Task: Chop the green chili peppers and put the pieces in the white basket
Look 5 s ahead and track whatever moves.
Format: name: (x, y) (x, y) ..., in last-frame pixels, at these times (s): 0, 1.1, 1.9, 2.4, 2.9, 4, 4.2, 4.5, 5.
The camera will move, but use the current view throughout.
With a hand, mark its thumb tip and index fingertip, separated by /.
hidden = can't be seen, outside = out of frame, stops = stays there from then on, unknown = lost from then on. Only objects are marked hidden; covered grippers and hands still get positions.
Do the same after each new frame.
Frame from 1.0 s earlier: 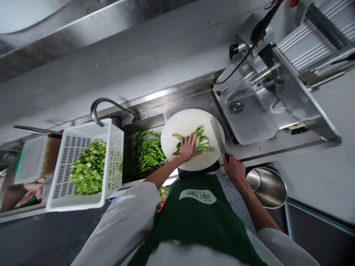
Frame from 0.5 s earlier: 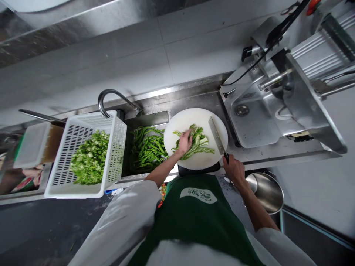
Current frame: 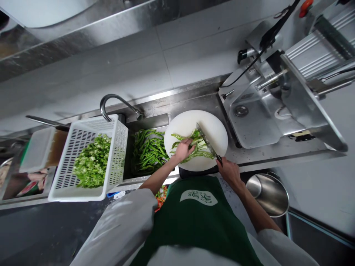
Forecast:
steel cleaver with black handle: (208, 142) (209, 145) (216, 142) (214, 141) (213, 141) (207, 141) (210, 135) (203, 139) (200, 132)
bunch of green chili peppers: (193, 146) (189, 145) (186, 144) (188, 145) (189, 144) (188, 141) (188, 141) (186, 142) (185, 141)
left hand: (194, 145)/(194, 139) (201, 152)/(197, 136) (207, 148)/(207, 146) (191, 140)/(193, 139) (190, 139)/(191, 140) (199, 149)/(195, 133) (193, 140)/(187, 130) (198, 143)/(193, 133) (193, 141)/(187, 131)
right hand: (217, 161)/(221, 163) (216, 165)/(217, 164) (222, 159)/(223, 160) (220, 159)/(221, 160) (219, 160)/(219, 160) (215, 157)/(215, 158) (216, 154)/(218, 156) (212, 155)/(213, 156) (208, 146)/(210, 147)

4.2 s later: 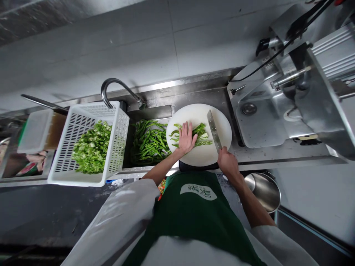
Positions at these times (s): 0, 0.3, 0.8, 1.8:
steel cleaver with black handle: (215, 131) (207, 135) (204, 127) (197, 129)
left hand: (197, 135)/(191, 124) (201, 139)/(197, 128) (196, 136)/(191, 125) (186, 132)/(182, 123)
right hand: (220, 152)/(220, 153) (216, 152)/(215, 153) (211, 143)/(213, 144) (205, 146)/(206, 147)

